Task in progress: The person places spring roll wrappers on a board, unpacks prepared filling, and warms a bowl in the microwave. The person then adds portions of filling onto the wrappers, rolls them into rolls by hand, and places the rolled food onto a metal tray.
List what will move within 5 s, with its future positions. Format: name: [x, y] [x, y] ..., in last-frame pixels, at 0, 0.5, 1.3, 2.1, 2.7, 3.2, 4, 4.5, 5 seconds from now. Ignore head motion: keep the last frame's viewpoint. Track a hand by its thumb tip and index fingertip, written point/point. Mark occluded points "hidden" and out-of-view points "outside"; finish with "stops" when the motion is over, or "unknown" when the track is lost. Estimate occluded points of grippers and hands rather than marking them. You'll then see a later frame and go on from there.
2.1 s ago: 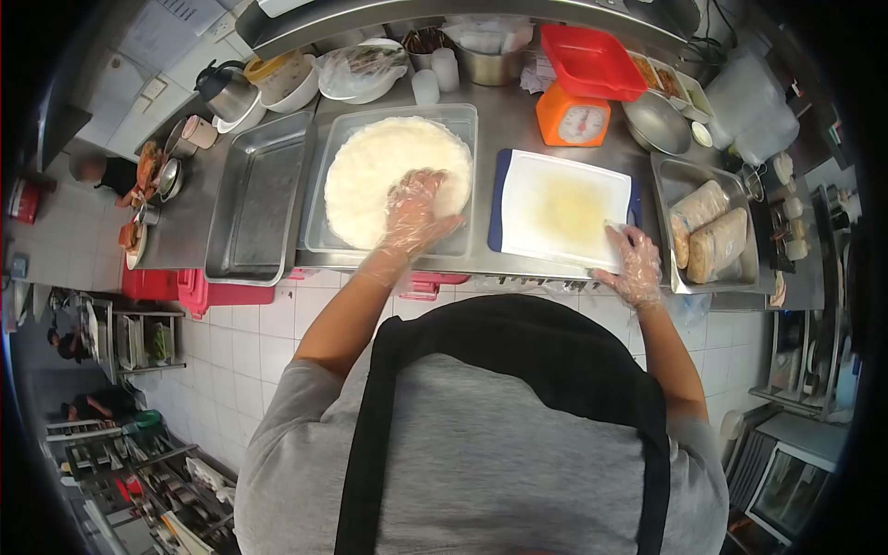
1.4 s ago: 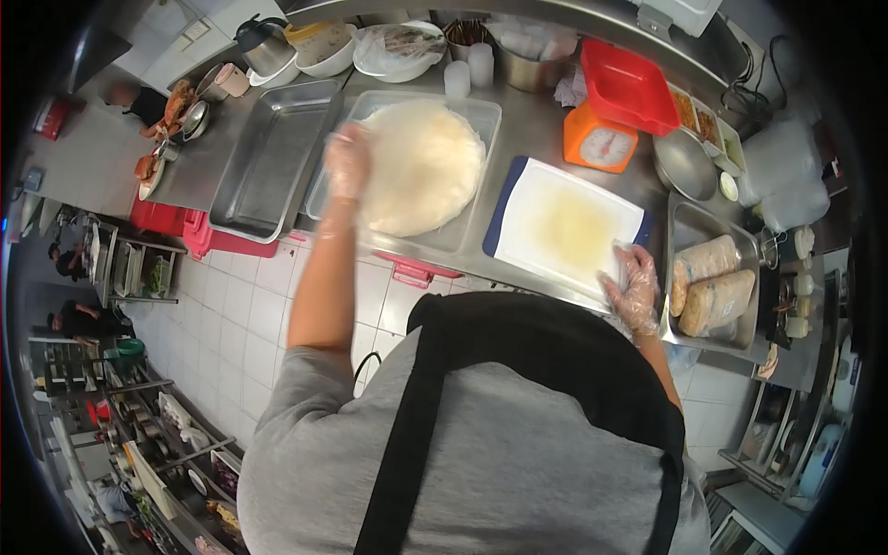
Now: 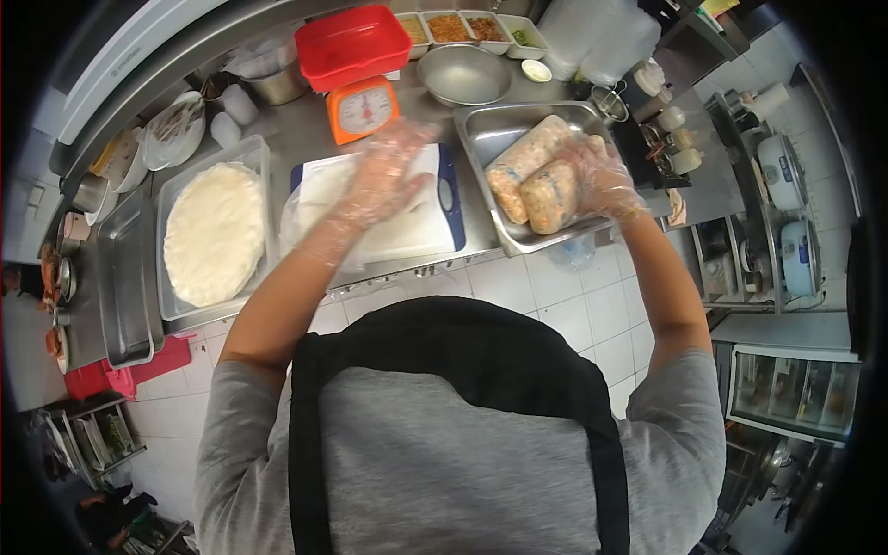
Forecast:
clear plastic bag of filling: [558, 191] [563, 189] [565, 188] [561, 196] [617, 189] [618, 188] [584, 191] stops
rolled plastic bag of filling: [527, 155] [527, 155] [527, 155] [527, 155] [527, 155] [527, 155] [527, 155] [534, 146] [583, 125]
left hand: [426, 178]/[431, 133] [551, 204]/[589, 171] [561, 151]/[565, 146] [507, 132]/[502, 132] [632, 98]/[621, 93] [651, 110]/[629, 106] [566, 140]/[558, 126] [512, 198]/[497, 170] [552, 146]/[541, 111]
right hand: [575, 206]/[564, 156] [580, 193]/[572, 158] [595, 186]/[595, 158] [604, 169]/[607, 146] [654, 72]/[643, 60] [638, 106]/[627, 95] [664, 233]/[665, 223] [561, 148]/[548, 130] [564, 136]/[564, 114]

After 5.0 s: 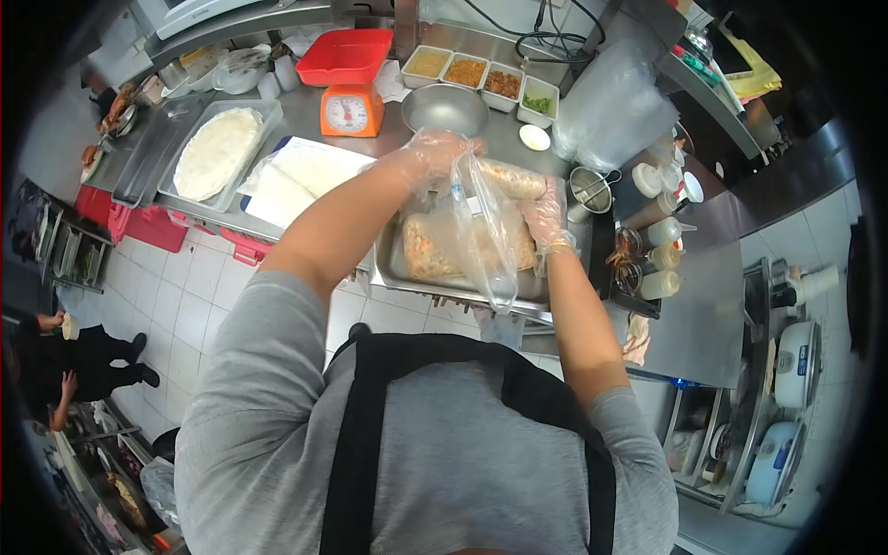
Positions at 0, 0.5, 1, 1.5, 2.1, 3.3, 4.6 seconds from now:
clear plastic bag of filling: [465, 243] [470, 246] [502, 226] [469, 228] [458, 226] [476, 239] [478, 223]
rolled plastic bag of filling: [499, 176] [475, 164] stops
left hand: [460, 190]/[473, 157] [466, 207]/[445, 193] [502, 202]/[481, 176] [408, 183]/[409, 174] [406, 172]/[406, 160] [453, 235]/[445, 206] [478, 238]/[481, 195]
right hand: [511, 200]/[528, 182] [493, 210]/[510, 188] [552, 195]/[543, 189] [544, 218]/[532, 216] [496, 217]/[481, 200] [510, 256]/[526, 224] [482, 251]/[490, 191]

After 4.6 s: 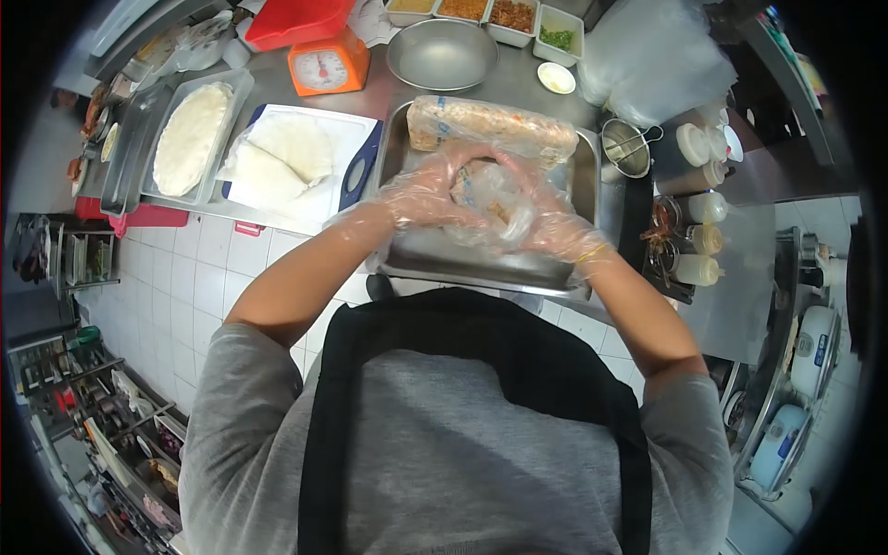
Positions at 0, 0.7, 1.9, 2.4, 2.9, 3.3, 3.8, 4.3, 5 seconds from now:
clear plastic bag of filling: [488, 203] [479, 209] [445, 186] [449, 184] [421, 189] [441, 184] [427, 191] [422, 188] [444, 184]
lump of minced filling: hidden hidden hidden hidden hidden hidden hidden [446, 162] outside
left hand: [488, 222]/[491, 164] [445, 180]/[455, 164] [412, 204]/[413, 171] [400, 196]/[400, 183] [374, 159]/[371, 119] [285, 54]/[275, 43] [239, 72]/[243, 57] [206, 236]/[213, 214] [184, 257]/[185, 233]
right hand: [494, 231]/[502, 157] [524, 225]/[525, 192] [466, 191]/[457, 159] [427, 168]/[430, 155] [419, 171]/[421, 170] [459, 171]/[452, 154] [417, 178]/[421, 152] [430, 194]/[431, 168] outside

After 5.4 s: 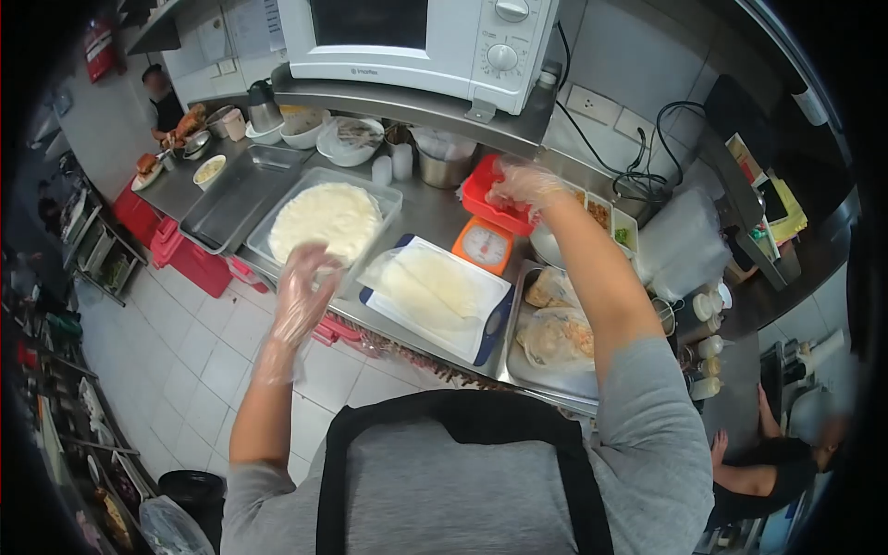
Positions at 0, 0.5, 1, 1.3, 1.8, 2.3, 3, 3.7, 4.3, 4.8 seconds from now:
microwave door with window: [372, 35] [372, 35] [372, 35] [372, 35] [372, 35] [349, 45] [206, 73] stops
small white bowl of food: hidden hidden hidden hidden hidden hidden [413, 8] [417, 28] [413, 28] [401, 34]
left hand: [337, 276]/[334, 256] [511, 97]/[530, 95] [517, 108]/[531, 104] [516, 112]/[519, 108] [523, 105]/[523, 101] [527, 122]/[550, 114] [398, 44]/outside [440, 31]/[433, 14] [436, 32]/[432, 25] [419, 33]/[413, 27]
right hand: [497, 196]/[503, 180] [611, 291]/[619, 274] [631, 317]/[634, 306] [625, 314]/[628, 303] [617, 316]/[621, 304] [628, 351]/[639, 339] [618, 357]/[628, 345] [614, 416]/[632, 402] [608, 409]/[627, 394] [609, 399]/[628, 384]

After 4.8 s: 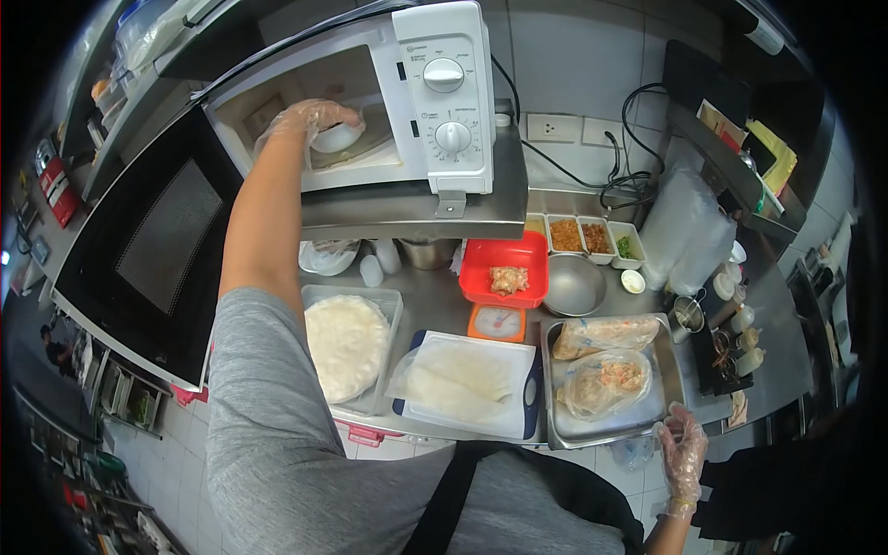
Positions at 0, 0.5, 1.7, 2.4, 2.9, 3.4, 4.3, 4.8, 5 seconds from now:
small white bowl of food: [336, 133] [322, 139] [808, 336] [755, 322] hidden hidden hidden hidden hidden
left hand: [354, 128]/[346, 120] [326, 145]/[321, 91] [805, 356]/[814, 314] [767, 345]/[774, 326] [824, 355]/[828, 352] [529, 390]/[524, 373] [371, 454]/[368, 449] [400, 471]/[393, 461] [393, 482]/[386, 471]
right hand: [662, 432]/[676, 410] [600, 314]/[528, 318] [824, 418]/[811, 412] unknown

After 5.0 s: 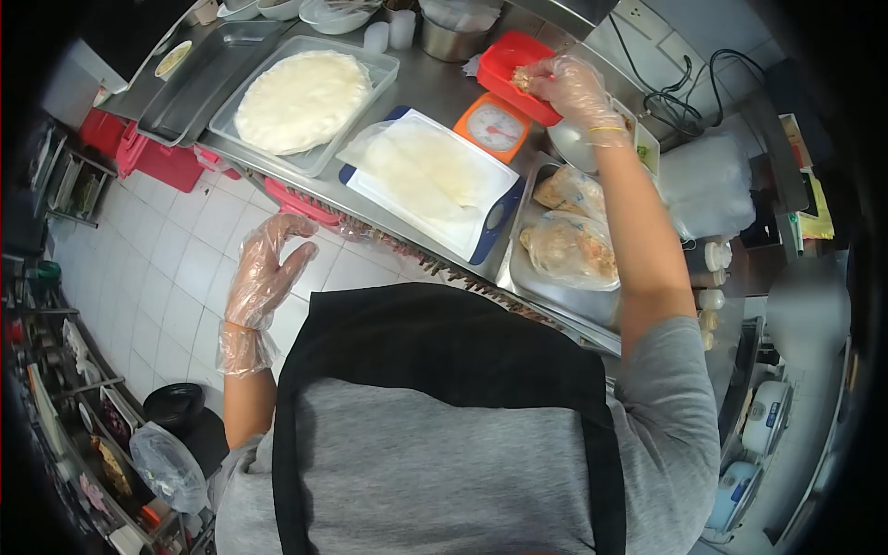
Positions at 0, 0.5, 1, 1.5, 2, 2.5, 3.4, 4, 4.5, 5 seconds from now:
thin round spring roll wrapper: [419, 166] [419, 166] [419, 166] [435, 184] [438, 192] [435, 198] [441, 183] stops
orange kitchen scale with red tray: [504, 110] [504, 110] [504, 110] [504, 110] [504, 110] [504, 110] [509, 112] [527, 98] stops
left hand: [311, 249]/[308, 231] [305, 244]/[302, 225] [336, 225]/[336, 214] [397, 224]/[404, 209] [403, 195]/[419, 176] [403, 176]/[418, 134] [498, 127]/[504, 83] [449, 147]/[465, 111] [412, 144]/[415, 109] [431, 153]/[429, 146]
right hand: [540, 79]/[537, 70] [588, 68]/[586, 50] [469, 195]/[462, 175] [494, 223]/[491, 215] [457, 181]/[469, 179] [458, 190]/[474, 185] [505, 176]/[522, 155] [551, 260]/[561, 248] [498, 147]/[497, 144] [499, 133]/[498, 132]

